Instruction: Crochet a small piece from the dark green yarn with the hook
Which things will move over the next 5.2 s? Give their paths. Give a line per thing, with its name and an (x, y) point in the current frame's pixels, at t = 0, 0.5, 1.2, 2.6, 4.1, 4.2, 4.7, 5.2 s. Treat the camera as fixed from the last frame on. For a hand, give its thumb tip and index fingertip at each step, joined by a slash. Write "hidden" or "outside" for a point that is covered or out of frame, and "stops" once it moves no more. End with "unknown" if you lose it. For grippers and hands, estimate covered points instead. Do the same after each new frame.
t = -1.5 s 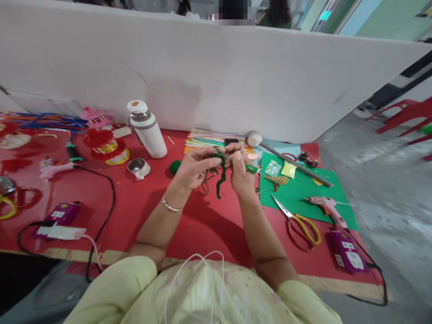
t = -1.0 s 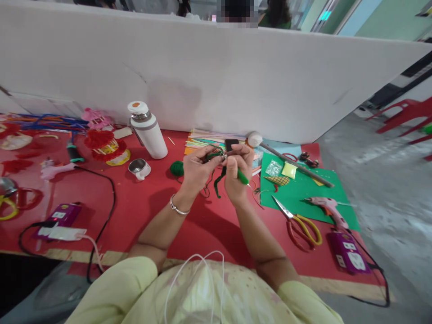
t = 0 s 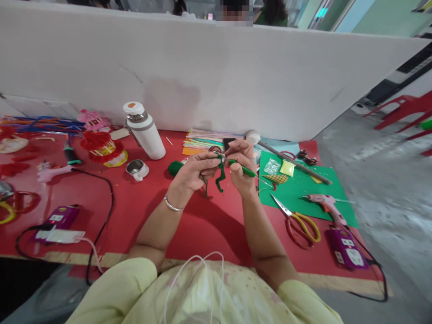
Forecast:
right hand: (233, 167)/(224, 166) (237, 166)/(223, 168) (229, 175)/(228, 165) (221, 172)/(223, 165) (229, 167)/(219, 163) (229, 165)/(219, 163) (224, 166)/(221, 162) (219, 164)/(220, 162)

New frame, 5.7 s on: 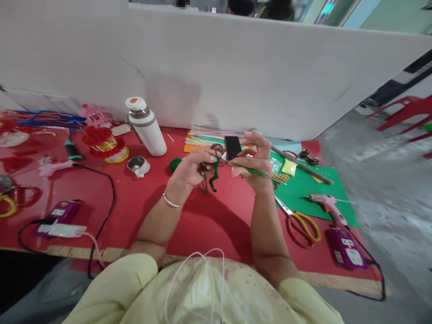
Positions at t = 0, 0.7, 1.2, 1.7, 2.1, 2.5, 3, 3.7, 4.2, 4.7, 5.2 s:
green-handled crochet hook: (252, 170) (248, 164) (246, 166) (245, 170) (248, 160) (247, 161) (246, 163) (252, 168) (254, 170) (248, 164) (251, 158)
dark green crocheted strip: (215, 176) (222, 181) (221, 160) (224, 153) (215, 171) (216, 171) (215, 171) (217, 176) (210, 178) (218, 170) (224, 174)
left hand: (216, 160)/(218, 157) (224, 162)/(222, 156) (221, 154)/(220, 150) (222, 152)/(220, 147) (218, 155)/(217, 149) (220, 155)/(219, 148) (222, 155)/(220, 147) (217, 162)/(222, 154) (214, 165)/(221, 158) (223, 160)/(224, 156) (227, 151)/(221, 156)
right hand: (227, 169)/(229, 164) (235, 156)/(224, 166) (236, 153)/(222, 165) (233, 155)/(225, 162) (245, 146)/(228, 161) (243, 147)/(227, 162) (240, 153)/(222, 163) (235, 176)/(228, 166) (236, 172)/(228, 170) (233, 153)/(222, 166) (222, 172)/(226, 166)

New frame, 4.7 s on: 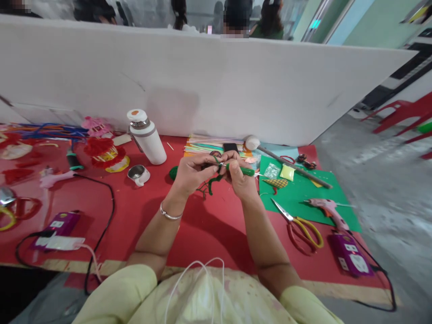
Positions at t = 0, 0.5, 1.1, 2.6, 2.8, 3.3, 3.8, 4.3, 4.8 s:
green-handled crochet hook: (244, 171) (247, 165) (265, 200) (271, 189) (270, 190) (262, 185) (266, 184) (271, 187) (272, 193)
dark green crocheted strip: (216, 177) (222, 181) (241, 220) (247, 195) (240, 172) (242, 196) (238, 199) (240, 197) (244, 197)
left hand: (221, 168)/(221, 164) (224, 160)/(218, 164) (246, 192)/(239, 191) (236, 177)/(231, 167) (241, 183)/(234, 161) (235, 190)/(238, 176) (234, 191)/(236, 174) (232, 189)/(234, 174) (230, 183)/(231, 177)
right hand: (229, 161)/(220, 173) (220, 179)/(224, 173) (262, 210)/(256, 195) (254, 172)/(243, 183) (259, 171)/(242, 179) (256, 171)/(249, 188) (253, 173)/(247, 185) (248, 178)/(245, 191) (247, 181)/(245, 196)

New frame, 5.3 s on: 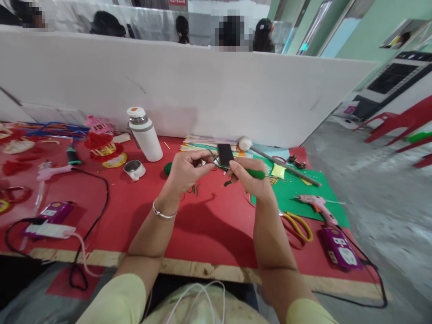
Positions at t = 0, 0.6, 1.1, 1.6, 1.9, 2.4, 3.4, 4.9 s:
green-handled crochet hook: (252, 173) (251, 174) (247, 176) (226, 179) (239, 178) (251, 175) (246, 170) (238, 173)
dark green crocheted strip: (229, 179) (229, 178) (225, 170) (216, 158) (218, 167) (226, 178) (219, 159) (221, 171)
left hand: (215, 165)/(215, 162) (215, 164)/(215, 162) (215, 164)/(215, 162) (213, 157)/(213, 152) (210, 163)/(213, 155) (214, 168)/(216, 161) (219, 157)/(217, 149) (215, 157)/(216, 151)
right hand: (230, 162)/(230, 178) (230, 163)/(230, 179) (227, 163)/(229, 179) (211, 172)/(213, 166) (219, 175)/(216, 168) (228, 169)/(224, 178) (234, 156)/(221, 167) (224, 165)/(217, 170)

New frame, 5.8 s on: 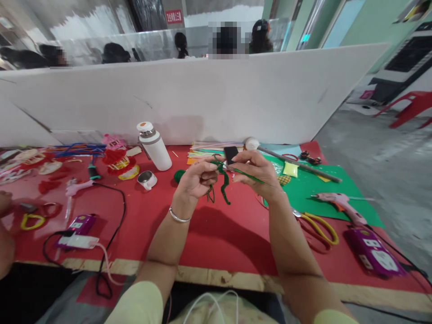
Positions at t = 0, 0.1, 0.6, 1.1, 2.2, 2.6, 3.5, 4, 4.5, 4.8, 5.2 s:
green-handled crochet hook: (248, 176) (250, 177) (261, 181) (260, 177) (249, 178) (241, 183) (242, 179) (237, 182) (247, 173) stops
dark green crocheted strip: (225, 183) (227, 180) (223, 192) (227, 188) (220, 174) (220, 181) (219, 175) (221, 179) (225, 191) (229, 178) (227, 186)
left hand: (217, 168)/(221, 160) (217, 169)/(222, 161) (216, 177)/(223, 172) (221, 175)/(226, 170) (219, 158)/(218, 158) (219, 158)/(218, 157) (218, 154)/(219, 154) (224, 159)/(220, 156) (222, 168)/(223, 160) (226, 167)/(223, 161) (226, 166)/(221, 160)
right hand: (232, 181)/(227, 168) (233, 182)/(227, 168) (239, 188)/(232, 179) (241, 177)/(233, 181) (232, 164)/(220, 169) (228, 167)/(220, 169) (228, 166)/(220, 167) (224, 172)/(221, 167) (236, 182)/(227, 166) (238, 181)/(226, 167) (234, 181)/(228, 171)

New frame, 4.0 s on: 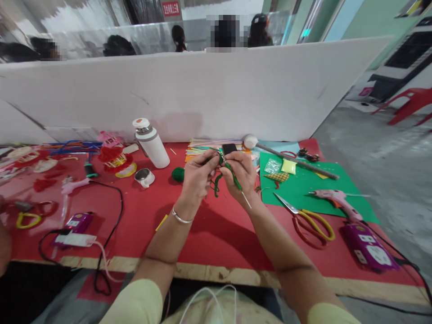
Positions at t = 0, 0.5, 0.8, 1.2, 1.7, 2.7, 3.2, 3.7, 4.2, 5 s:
green-handled crochet hook: (235, 179) (245, 170) (249, 170) (248, 171) (237, 177) (249, 172) (255, 176) (246, 166) (247, 166) (250, 168)
dark green crocheted strip: (219, 176) (222, 189) (226, 175) (224, 184) (224, 182) (220, 181) (217, 189) (218, 176) (223, 185) (224, 173)
left hand: (222, 156)/(218, 153) (219, 165)/(221, 157) (223, 164)/(221, 158) (223, 164)/(219, 157) (221, 165)/(221, 158) (218, 166)/(220, 158) (215, 175)/(220, 169) (224, 165)/(223, 159) (224, 164)/(223, 168) (219, 153)/(219, 149)
right hand: (222, 170)/(219, 164) (233, 180)/(224, 163) (236, 178)/(224, 164) (232, 178)/(225, 168) (219, 177)/(220, 164) (230, 179)/(228, 165) (235, 183)/(230, 176) (231, 154)/(226, 165) (232, 154)/(226, 172) (238, 152)/(226, 171)

